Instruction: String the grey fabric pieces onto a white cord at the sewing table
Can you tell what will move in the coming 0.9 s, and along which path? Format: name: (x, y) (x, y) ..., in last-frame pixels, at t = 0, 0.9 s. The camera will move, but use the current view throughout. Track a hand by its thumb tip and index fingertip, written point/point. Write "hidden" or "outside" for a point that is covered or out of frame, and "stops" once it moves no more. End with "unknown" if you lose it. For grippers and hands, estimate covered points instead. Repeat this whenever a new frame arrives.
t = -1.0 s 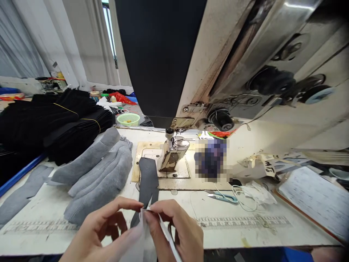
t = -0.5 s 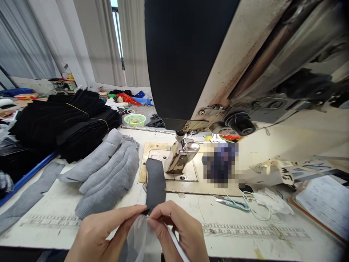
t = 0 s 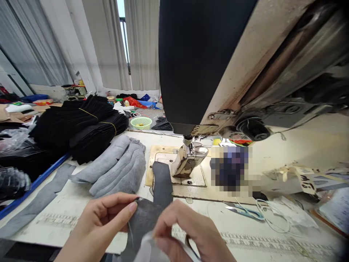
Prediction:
grey fabric piece: (143, 231) (138, 242)
white cord: (185, 248) (180, 238)
left hand: (138, 201)/(141, 194) (137, 209)/(144, 203)

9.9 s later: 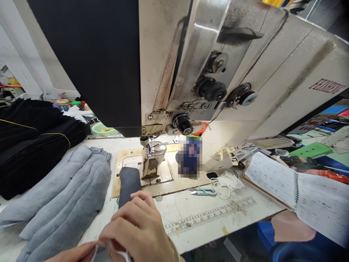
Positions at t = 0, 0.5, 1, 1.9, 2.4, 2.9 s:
grey fabric piece: (103, 255) (106, 232) (101, 248) (95, 253) outside outside
white cord: (123, 255) (162, 253) outside (159, 250) (163, 252) (161, 257)
right hand: (108, 233)/(99, 245) (102, 241)/(89, 254) (108, 237)/(95, 253) (101, 247)/outside outside outside

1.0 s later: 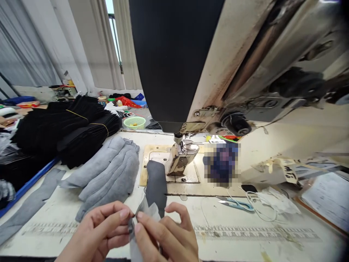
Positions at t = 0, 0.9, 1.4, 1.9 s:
grey fabric piece: (142, 227) (136, 229) (132, 253) (125, 259)
white cord: (160, 249) (195, 249) (198, 252) (197, 256)
left hand: (131, 210)/(127, 215) (136, 221)/(127, 231) (127, 235)/(116, 241) (125, 241)/(112, 246)
right hand: (147, 220)/(137, 229) (141, 226)/(131, 238) (131, 241)/(126, 254) (130, 244)/(126, 258)

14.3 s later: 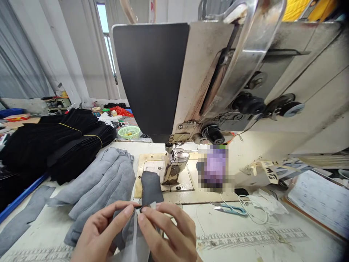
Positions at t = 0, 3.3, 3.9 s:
left hand: (135, 206)/(136, 209) outside outside
right hand: (150, 219)/(140, 221) outside unknown

